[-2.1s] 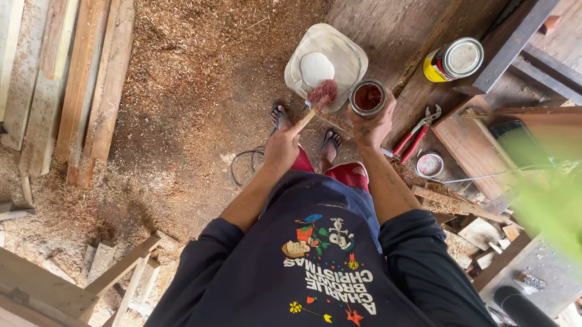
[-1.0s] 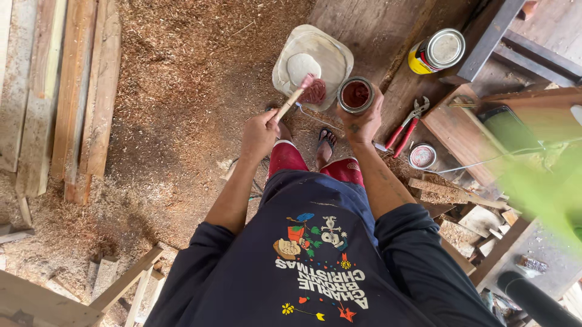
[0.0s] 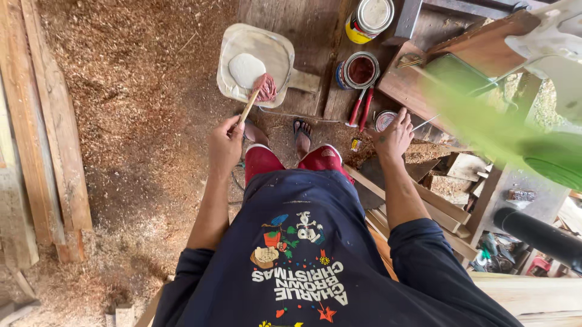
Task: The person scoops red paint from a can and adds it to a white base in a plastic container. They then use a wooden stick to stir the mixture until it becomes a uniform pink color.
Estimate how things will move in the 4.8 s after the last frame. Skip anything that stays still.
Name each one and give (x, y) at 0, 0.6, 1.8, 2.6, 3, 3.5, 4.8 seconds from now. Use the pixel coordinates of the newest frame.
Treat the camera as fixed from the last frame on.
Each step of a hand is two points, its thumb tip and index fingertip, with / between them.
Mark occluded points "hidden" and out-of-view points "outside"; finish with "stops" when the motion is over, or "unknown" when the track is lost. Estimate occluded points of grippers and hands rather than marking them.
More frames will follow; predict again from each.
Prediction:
wooden stirring stick: (242, 119) (239, 123) (231, 127) (227, 110) (237, 117) (233, 120) (220, 116)
round metal can lid: (387, 121) (376, 82) (370, 62) stops
left hand: (242, 123)/(240, 115) (241, 127)/(240, 120) (236, 121)/(228, 116) (234, 116)/(223, 102) (244, 125)/(234, 112) (240, 125)/(233, 119) (225, 118)/(220, 113)
right hand: (370, 129)/(408, 108) (357, 91)/(389, 71) (286, 88)/(295, 62) (288, 83)/(293, 70) stops

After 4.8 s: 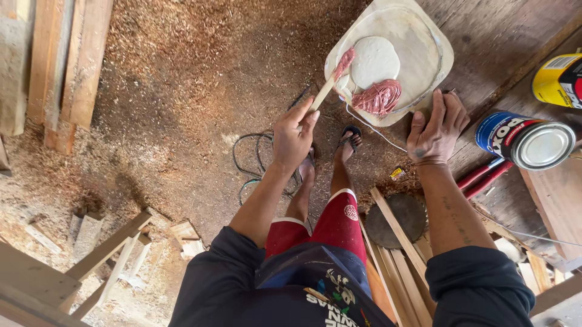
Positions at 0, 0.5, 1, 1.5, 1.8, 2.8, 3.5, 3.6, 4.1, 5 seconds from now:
wooden stirring stick: (312, 107) (297, 109) (319, 135) (301, 106) (316, 130) (320, 122) (314, 78) (323, 94) (323, 108) (325, 102)
left hand: (317, 114)/(315, 102) (303, 110)/(303, 97) (323, 134)/(326, 121) (305, 114)/(306, 93) (317, 138)/(318, 118) (333, 120)/(338, 109) (343, 89)/(357, 63) (353, 90)/(374, 64) (354, 97)/(364, 85) (350, 99)/(358, 82)
right hand: (418, 111)/(436, 93) (416, 112)/(434, 93) (419, 113)/(436, 95) (418, 114)/(437, 96) (417, 115)/(436, 97) (406, 114)/(430, 97) (443, 125)/(480, 107) (444, 122)/(480, 103) (447, 126)/(480, 107) (437, 121)/(466, 102)

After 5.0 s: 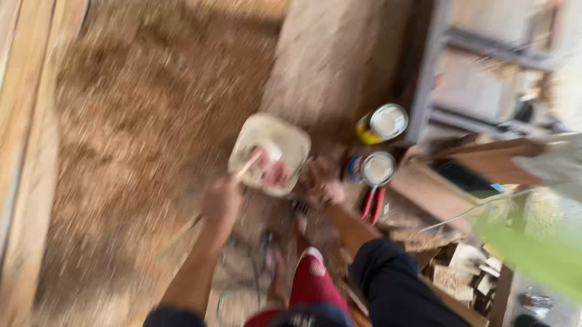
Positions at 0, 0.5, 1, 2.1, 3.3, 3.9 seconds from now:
wooden stirring stick: (220, 195) (205, 211) (220, 208) (218, 218) (210, 187) (204, 197)
left hand: (236, 185)/(236, 174) (225, 198)/(229, 189) (233, 183)/(233, 174) (232, 204)/(235, 192) (231, 180)/(238, 173) (221, 181)/(228, 177)
right hand: (303, 175)/(311, 157) (292, 182)/(298, 166) (294, 177)/(300, 162) (292, 183)/(299, 167) (313, 176)/(321, 157) (313, 175)/(320, 156)

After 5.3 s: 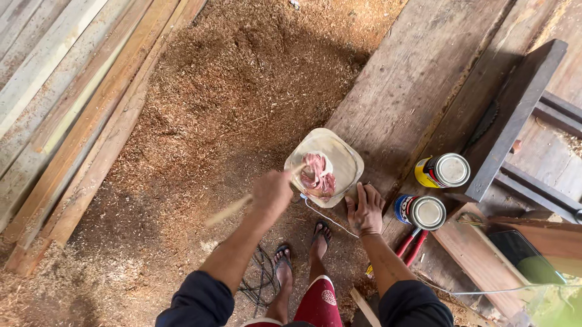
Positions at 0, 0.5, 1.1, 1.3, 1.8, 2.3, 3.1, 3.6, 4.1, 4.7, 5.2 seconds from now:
wooden stirring stick: (266, 191) (267, 198) (265, 186) (258, 193) (241, 170) (254, 158) (242, 213) (268, 217) (234, 180) (235, 195) (270, 210)
left hand: (289, 187)/(289, 181) (284, 185)/(291, 186) (290, 181)/(301, 172) (288, 193)/(296, 189) (263, 165)/(268, 168) (283, 173)/(283, 178) (260, 211)/(266, 210) (277, 202)/(278, 189) (255, 184)/(263, 183) (259, 189)/(266, 189) (279, 198)/(281, 184)
right hand: (348, 198)/(360, 186) (348, 197)/(359, 183) (348, 199)/(360, 185) (346, 200)/(358, 186) (339, 203)/(350, 189) (340, 205)/(351, 191) (325, 210)/(335, 199) stops

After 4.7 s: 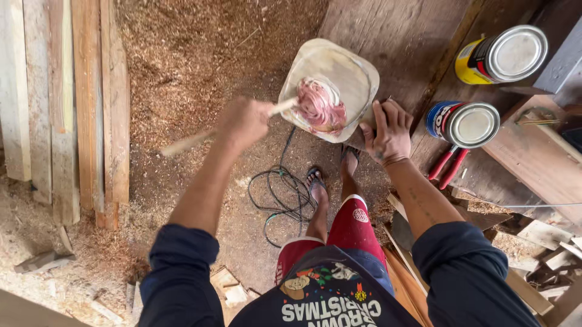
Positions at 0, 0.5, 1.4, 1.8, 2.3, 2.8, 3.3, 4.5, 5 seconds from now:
wooden stirring stick: (238, 124) (281, 135) (273, 144) (222, 124) (265, 133) (277, 148) (308, 157) (259, 132) (291, 145)
left hand: (265, 109)/(274, 105) (290, 117)/(289, 97) (290, 138)/(299, 127) (246, 115)/(251, 115) (281, 138)/(288, 139) (280, 142)/(278, 134) (310, 153)/(308, 144) (287, 124)/(287, 108) (293, 146)/(289, 126)

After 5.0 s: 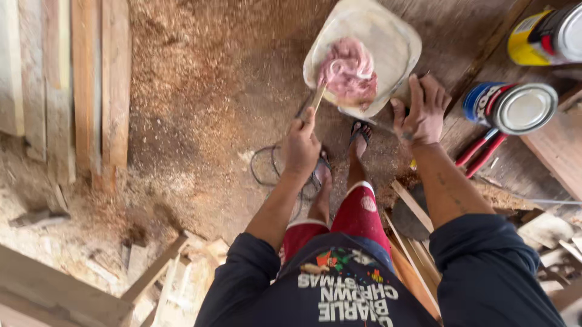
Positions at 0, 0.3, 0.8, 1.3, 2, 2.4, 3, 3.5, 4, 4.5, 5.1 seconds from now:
wooden stirring stick: (307, 123) (303, 136) (302, 139) (312, 131) (316, 121) (323, 145) (326, 143) (327, 147) (320, 111) (324, 147) (302, 128)
left hand: (310, 124)/(307, 101) (302, 146)/(305, 125) (310, 137)/(308, 119) (314, 151)/(309, 126) (321, 115)/(325, 111) (326, 145)/(327, 144) (327, 139)/(326, 136) (330, 141)/(328, 134) (323, 113)/(327, 113) (326, 143)/(328, 143) (308, 137)/(304, 129)

